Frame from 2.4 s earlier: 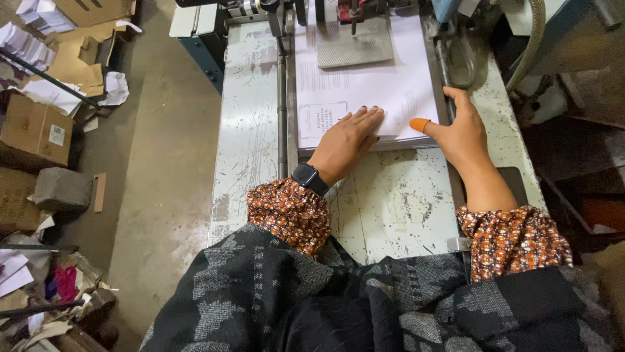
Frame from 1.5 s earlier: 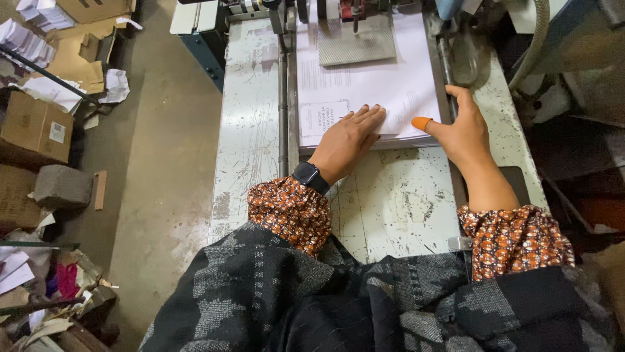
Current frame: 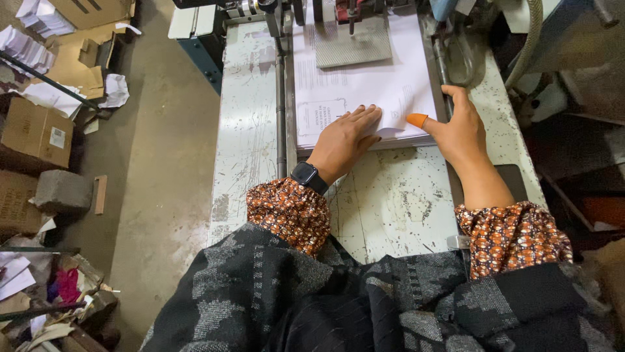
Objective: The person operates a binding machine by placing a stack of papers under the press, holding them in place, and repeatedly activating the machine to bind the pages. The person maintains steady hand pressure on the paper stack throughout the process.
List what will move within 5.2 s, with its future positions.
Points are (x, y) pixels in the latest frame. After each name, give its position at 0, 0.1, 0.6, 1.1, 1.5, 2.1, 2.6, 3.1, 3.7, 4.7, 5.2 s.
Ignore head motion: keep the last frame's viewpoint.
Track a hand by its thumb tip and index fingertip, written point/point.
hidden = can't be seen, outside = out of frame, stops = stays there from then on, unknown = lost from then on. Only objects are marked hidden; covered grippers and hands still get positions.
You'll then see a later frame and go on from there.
left hand: (377, 135)/(380, 111) (374, 132)/(380, 112) (364, 135)/(379, 110) (375, 139)/(380, 111) (366, 131)/(379, 113) (370, 131)/(379, 111) (367, 128)/(380, 113) (370, 135)/(379, 111) (371, 132)/(379, 110) (370, 130)/(380, 109) (373, 136)/(380, 109)

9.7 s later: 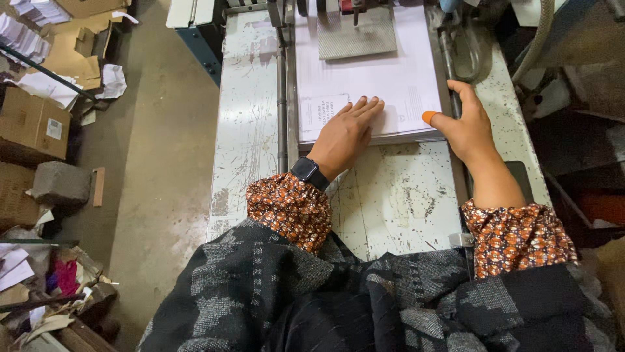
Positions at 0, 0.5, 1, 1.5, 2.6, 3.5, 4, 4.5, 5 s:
left hand: (367, 127)/(383, 103) (379, 132)/(384, 106) (372, 127)/(384, 102) (379, 136)/(384, 104) (374, 125)/(385, 104) stops

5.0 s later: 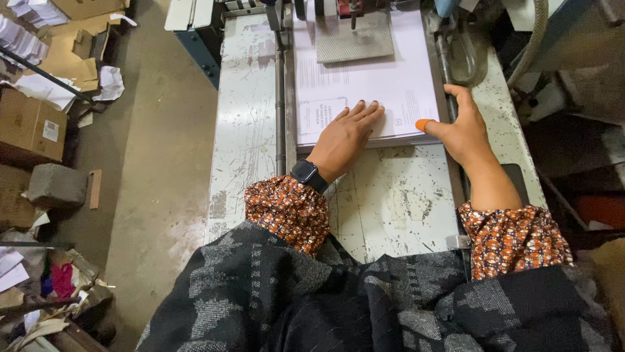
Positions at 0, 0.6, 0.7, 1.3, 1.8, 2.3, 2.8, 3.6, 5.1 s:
left hand: (369, 129)/(384, 110) (377, 129)/(383, 109) (375, 127)/(382, 109) (363, 127)/(383, 107) (381, 137)/(382, 107) (368, 126)/(382, 108) (363, 126)/(380, 108) (368, 128)/(382, 108) (376, 133)/(384, 106)
right hand: (421, 124)/(445, 88) (415, 120)/(446, 89) (419, 117)/(446, 90) (423, 123)/(446, 89) (415, 120)/(444, 91) (418, 111)/(446, 88) (423, 122)/(446, 88) (421, 113)/(446, 89) (415, 125)/(444, 91)

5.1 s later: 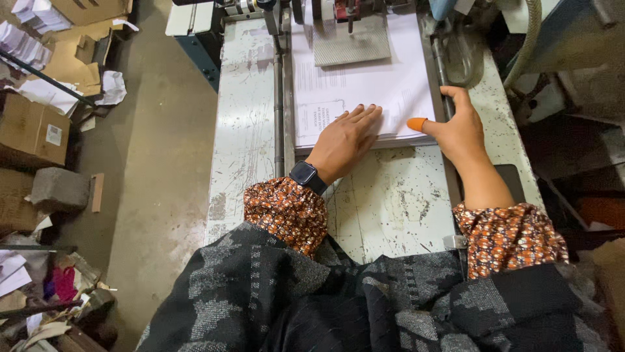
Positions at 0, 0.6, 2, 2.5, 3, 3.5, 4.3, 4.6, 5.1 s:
stack of printed white paper sheets: (360, 84) (364, 86) (353, 83) (351, 79) (357, 74) (367, 72) (364, 77) stops
left hand: (373, 135)/(381, 108) (362, 132)/(391, 110) (376, 119)/(382, 114) (385, 118)/(380, 109) (387, 128)/(376, 111) (375, 119)/(392, 109) (377, 124)/(384, 96) (380, 128)/(383, 99) (367, 122)/(381, 96)
right hand: (411, 126)/(440, 93) (430, 113)/(451, 91) (441, 190)/(457, 135) (430, 187)/(452, 133) (438, 186)/(458, 132) (443, 184)/(458, 139) (425, 124)/(448, 79) (413, 120)/(448, 84) (421, 122)/(447, 79)

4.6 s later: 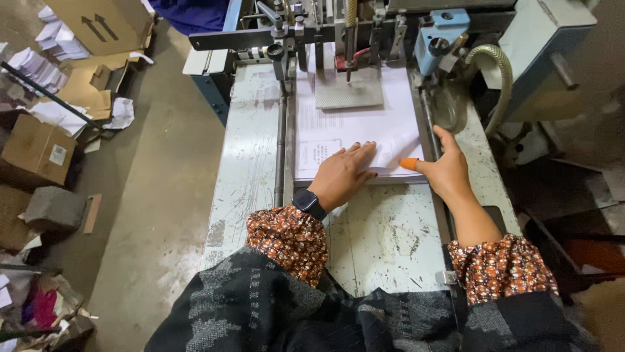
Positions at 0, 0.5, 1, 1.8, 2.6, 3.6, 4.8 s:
left hand: (372, 170)/(374, 143) (360, 164)/(372, 140) (361, 163)/(373, 140) (364, 166)/(375, 140) (364, 165)/(375, 140) (363, 167)/(374, 141) (368, 168)/(377, 143)

